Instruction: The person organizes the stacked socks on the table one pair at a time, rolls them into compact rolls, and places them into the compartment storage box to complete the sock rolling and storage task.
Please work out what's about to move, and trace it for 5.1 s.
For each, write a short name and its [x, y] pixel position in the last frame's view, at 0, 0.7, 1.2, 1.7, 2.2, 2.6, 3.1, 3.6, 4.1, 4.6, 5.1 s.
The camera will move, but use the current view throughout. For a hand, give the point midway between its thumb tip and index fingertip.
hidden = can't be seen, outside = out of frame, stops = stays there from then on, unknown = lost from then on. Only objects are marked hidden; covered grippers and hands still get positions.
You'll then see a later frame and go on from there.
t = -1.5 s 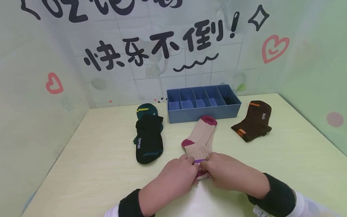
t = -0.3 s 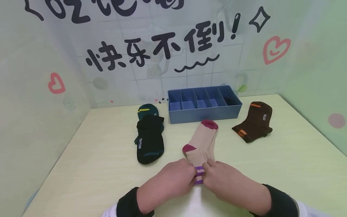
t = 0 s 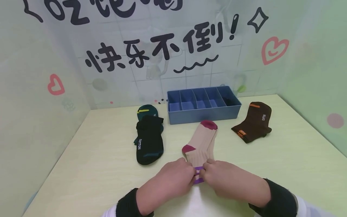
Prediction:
left hand: [189, 177] [191, 171] [190, 172] [189, 171] [193, 173] [194, 172] [192, 172] [192, 168] [190, 168] [190, 163] [190, 165]
right hand: [204, 177] [202, 174] [204, 172] [205, 173] [204, 174] [203, 173] [205, 172] [201, 168] [201, 167] [202, 165] [199, 164]

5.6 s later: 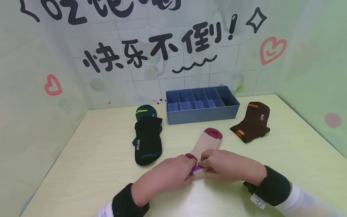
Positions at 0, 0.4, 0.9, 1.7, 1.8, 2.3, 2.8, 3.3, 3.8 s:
left hand: [190, 172] [192, 168] [189, 168] [195, 160] [196, 157] [197, 160] [194, 165] [196, 160] [194, 161]
right hand: [199, 168] [199, 166] [199, 169] [202, 166] [202, 165] [201, 159] [201, 164] [203, 158] [203, 163]

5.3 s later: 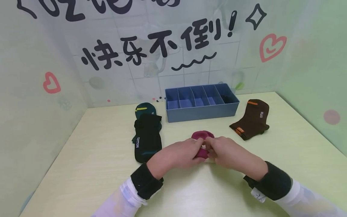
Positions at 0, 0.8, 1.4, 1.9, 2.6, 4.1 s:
pink socks with magenta toes and heels: [203, 146] [203, 146] [203, 146] [202, 154] [202, 150] [203, 126]
left hand: [199, 154] [199, 153] [196, 152] [197, 149] [195, 150] [198, 116]
right hand: [206, 152] [207, 153] [204, 152] [202, 155] [207, 150] [205, 129]

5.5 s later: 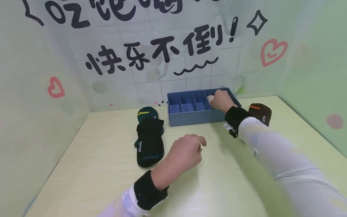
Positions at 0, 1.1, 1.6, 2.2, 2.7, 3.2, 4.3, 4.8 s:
brown socks with orange stripes: [259, 116] [255, 121] [229, 140] [197, 147] [199, 147] [197, 146] stops
left hand: [198, 146] [195, 143] [200, 153] [196, 178] [196, 175] [198, 171] [195, 168] [196, 164]
right hand: [210, 103] [237, 137] [219, 162] [205, 178] [205, 174] [207, 169] [206, 166] [208, 164]

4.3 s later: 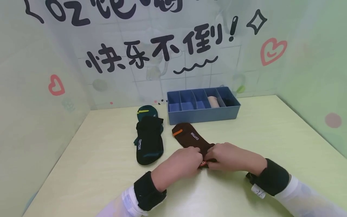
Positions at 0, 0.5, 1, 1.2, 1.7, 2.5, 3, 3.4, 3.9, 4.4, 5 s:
left hand: [194, 166] [195, 162] [195, 160] [195, 159] [195, 159] [195, 161] [197, 158] [197, 158] [195, 161] [198, 160] [195, 159]
right hand: [205, 164] [207, 162] [209, 163] [209, 163] [208, 159] [205, 160] [208, 158] [203, 160] [206, 159] [206, 156] [207, 155]

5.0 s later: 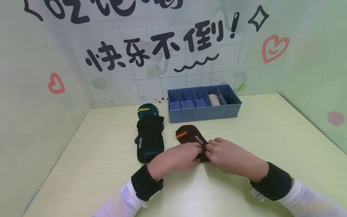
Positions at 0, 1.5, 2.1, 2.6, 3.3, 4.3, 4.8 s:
brown socks with orange stripes: [196, 141] [198, 143] [201, 147] [202, 149] [202, 148] [201, 148] [203, 153]

